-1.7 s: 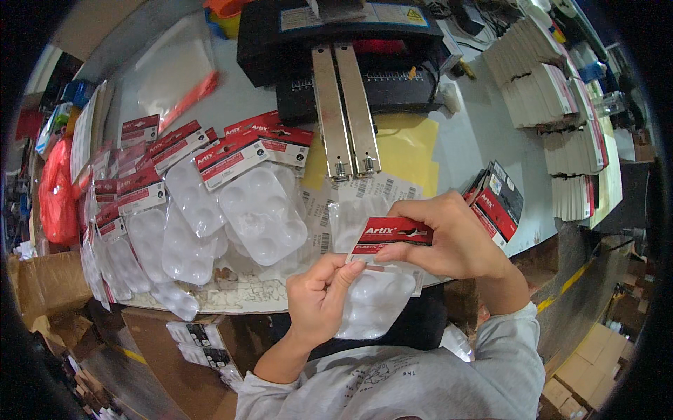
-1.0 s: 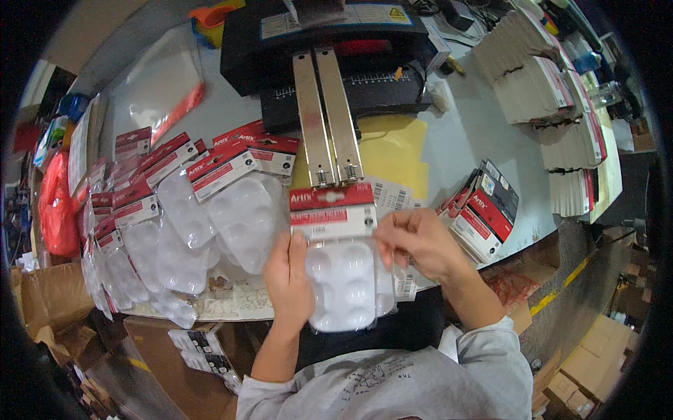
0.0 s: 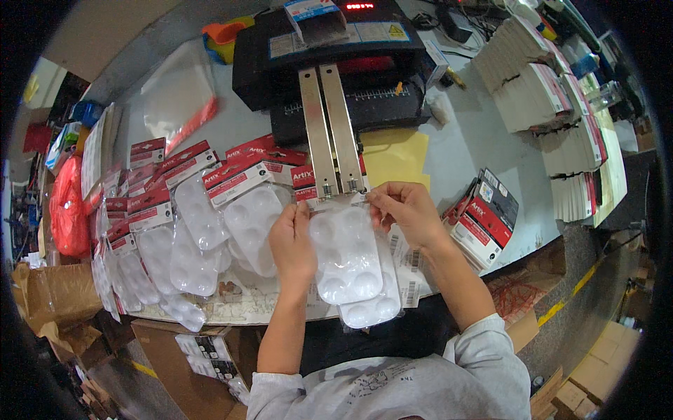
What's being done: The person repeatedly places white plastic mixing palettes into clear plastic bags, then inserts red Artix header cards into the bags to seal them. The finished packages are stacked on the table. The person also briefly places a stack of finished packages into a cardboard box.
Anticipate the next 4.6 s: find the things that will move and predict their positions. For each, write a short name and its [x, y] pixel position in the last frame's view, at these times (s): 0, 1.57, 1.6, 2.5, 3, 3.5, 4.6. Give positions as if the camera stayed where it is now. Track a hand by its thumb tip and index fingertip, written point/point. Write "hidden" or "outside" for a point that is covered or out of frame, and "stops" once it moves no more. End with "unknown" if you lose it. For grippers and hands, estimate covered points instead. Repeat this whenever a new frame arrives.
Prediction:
bagged white palette: [345, 254] [241, 239] stops
red Artix header card: [328, 181] [233, 179] stops
bagged white palette: [373, 298] [372, 315] [373, 316] [343, 280] [336, 270] [194, 237] [194, 237]
red Artix header card: hidden [379, 262] [378, 262] [333, 212] [333, 198] [195, 177] [195, 177]
bagged white palette: hidden [344, 257] [344, 257] [344, 257] [344, 257] [366, 281] [355, 302]
red Artix header card: hidden hidden hidden hidden hidden [474, 226] [360, 242]
left hand: [300, 202]/[306, 218] [353, 280]/[363, 277] [353, 279]/[362, 277] [300, 232]/[306, 241] [295, 219]/[293, 222] [337, 247]/[323, 247] [321, 261]/[330, 264]
right hand: [372, 194]/[371, 205] [384, 270]/[398, 247] [384, 267]/[398, 247] [375, 226]/[372, 238] [386, 206]/[387, 204] [465, 248]/[501, 194] [395, 255]/[405, 244]

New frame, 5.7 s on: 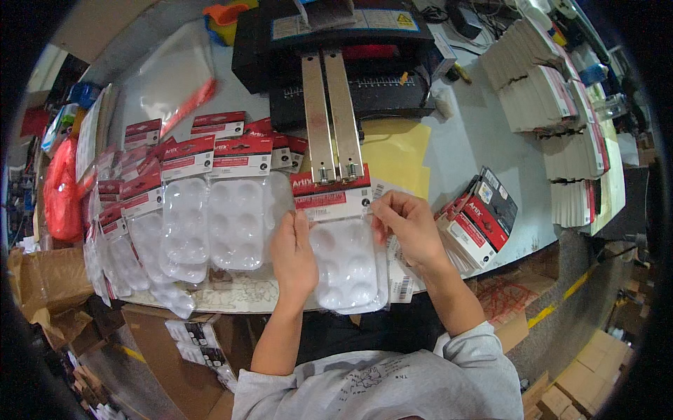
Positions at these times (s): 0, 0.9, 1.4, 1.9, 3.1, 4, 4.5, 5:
bagged white palette: [345, 265] [178, 239] [178, 239] [178, 239] [178, 239] [178, 239] hidden hidden
red Artix header card: [331, 193] [177, 178] [177, 178] [177, 178] [177, 178] [177, 178] hidden hidden
bagged white palette: hidden [356, 269] [350, 272] [364, 308] [341, 247] [338, 261] [189, 240] [189, 240]
red Artix header card: hidden [466, 227] [497, 236] [372, 251] [323, 174] [336, 186] [191, 170] [191, 170]
bagged white palette: hidden hidden hidden hidden [362, 295] [362, 295] [358, 270] [361, 310]
red Artix header card: hidden hidden hidden hidden hidden hidden [471, 220] [388, 236]
left hand: [297, 213]/[306, 223] [192, 205]/[160, 199] [320, 249]/[313, 247] [348, 270]/[350, 271] [294, 195]/[300, 208] [298, 206]/[300, 215] [325, 239]/[310, 237] [344, 269]/[353, 264]
right hand: [373, 206]/[374, 216] [462, 242]/[501, 187] [467, 248]/[495, 206] [369, 271]/[385, 243] [370, 185]/[367, 196] [385, 193]/[392, 184] [456, 240]/[498, 184] [375, 256]/[392, 216]

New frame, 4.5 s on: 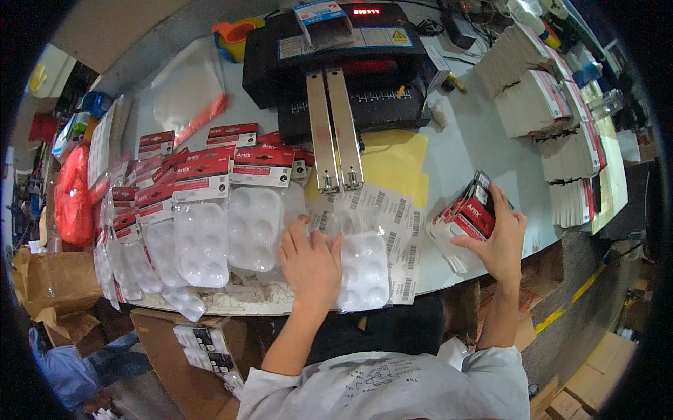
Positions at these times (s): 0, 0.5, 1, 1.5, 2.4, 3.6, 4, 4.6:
bagged white palette: [362, 271] [363, 304] [353, 291] [348, 264] [176, 230] stops
red Artix header card: [466, 220] [389, 237] [366, 238] [338, 203] [184, 161] stops
bagged white palette: hidden [345, 245] [345, 245] [345, 245] [345, 245] [366, 300] [346, 289] [344, 246]
red Artix header card: hidden hidden hidden hidden [462, 223] [379, 252] [344, 228] [330, 179]
left hand: [331, 244]/[317, 242] [349, 269]/[356, 265] [327, 259]/[333, 260] [308, 219]/[312, 233] [230, 217]/[204, 208] [348, 265]/[348, 269] [309, 247]/[321, 258] [303, 200]/[308, 212]
right hand: [456, 242]/[494, 187] [376, 256]/[391, 219] [376, 243]/[389, 226] [375, 217]/[374, 226] [456, 240]/[492, 183] [371, 261]/[383, 238] [388, 251]/[386, 258] [371, 196]/[366, 207]

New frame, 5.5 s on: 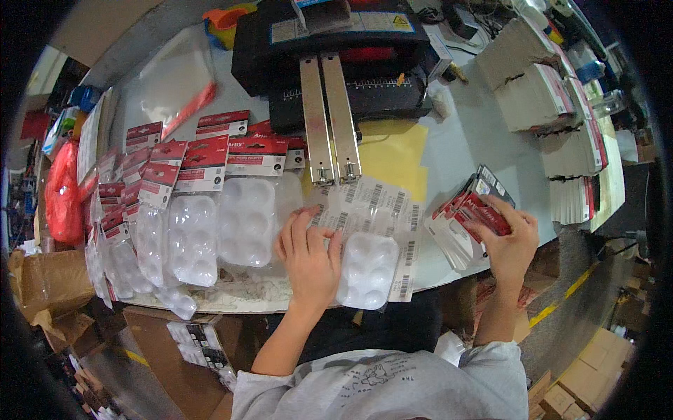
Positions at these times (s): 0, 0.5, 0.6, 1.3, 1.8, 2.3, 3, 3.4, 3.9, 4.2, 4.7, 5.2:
bagged white palette: [367, 270] [363, 276] [368, 289] [342, 282] [341, 272] [342, 264] [337, 238] [355, 261] [182, 241] stops
red Artix header card: [475, 218] [455, 228] [398, 233] [343, 221] [333, 206] [331, 197] [324, 173] [337, 193] [162, 178] stops
bagged white palette: hidden hidden hidden [381, 277] [381, 277] [381, 277] [381, 277] [381, 277] [381, 277] [374, 272] [357, 305] [346, 288]
red Artix header card: hidden hidden hidden hidden hidden hidden hidden hidden [465, 218] [478, 219] [382, 249] [343, 225]
left hand: [339, 239]/[325, 234] [357, 252]/[355, 250] [357, 258]/[362, 257] [307, 242]/[315, 243] [298, 222]/[308, 235] [299, 211]/[306, 227] [294, 191]/[303, 207] [307, 221]/[309, 229] [343, 239]/[322, 224] [357, 244]/[349, 244] [351, 264]/[356, 268] [309, 244]/[322, 249]
right hand: [471, 227]/[491, 199] [433, 235]/[451, 195] [391, 249]/[402, 211] [388, 247]/[389, 245] [373, 224]/[372, 228] [372, 210]/[370, 217] [370, 187]/[364, 194] [394, 204]/[393, 200] [451, 243]/[499, 181] [456, 237]/[488, 199] [373, 262]/[387, 240] [386, 246]/[384, 252]

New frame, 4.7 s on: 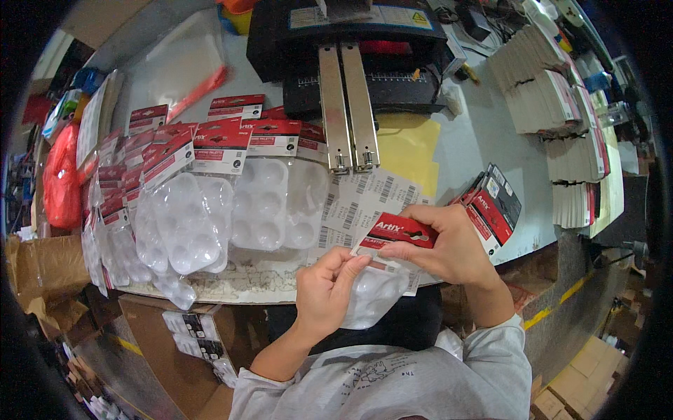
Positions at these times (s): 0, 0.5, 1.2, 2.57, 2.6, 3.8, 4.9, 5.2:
bagged white palette: [370, 296] [360, 279] [354, 231] [187, 212] [187, 209] hidden hidden hidden
red Artix header card: [393, 241] [354, 215] [338, 160] [186, 135] [186, 133] hidden hidden hidden
bunch of packaged palettes: hidden hidden hidden [224, 212] [224, 210] [148, 197] [175, 202] [175, 202]
stack of packaged palettes: hidden hidden hidden [271, 152] [272, 150] [361, 163] [359, 307] [351, 314]
left hand: [361, 255]/[365, 260] [319, 234]/[331, 240] [307, 179]/[312, 192] [212, 212]/[182, 175] [212, 210]/[178, 176] [162, 230]/[144, 202] [336, 329]/[334, 294] [333, 339]/[315, 290]
right hand: [385, 254]/[399, 232] [397, 239]/[393, 244] [382, 177]/[376, 187] [255, 177]/[269, 171] [256, 178]/[267, 172] [361, 250]/[366, 154] [372, 381]/[366, 313] [378, 385]/[362, 315]

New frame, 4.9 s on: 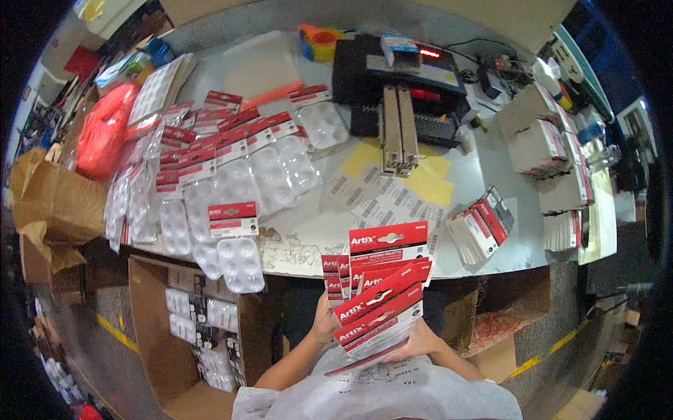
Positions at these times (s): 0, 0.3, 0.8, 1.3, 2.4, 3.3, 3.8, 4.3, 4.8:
stack of packaged palettes: [379, 294] [370, 301] [366, 281] [338, 218] [343, 205] [346, 219] [339, 213] [323, 216] [315, 211]
left hand: [356, 312]/[356, 285] [349, 326]/[336, 283] [344, 371]/[332, 286] [322, 271]/[282, 194] [342, 267]/[348, 217] [341, 269]/[354, 237] unknown
right hand: [383, 365]/[384, 301] [391, 366]/[381, 301] [368, 357]/[378, 281] [375, 284]/[356, 208] [363, 261]/[377, 186] [364, 268]/[384, 181] [363, 268]/[374, 188] [351, 273]/[364, 188] [344, 277]/[360, 193]

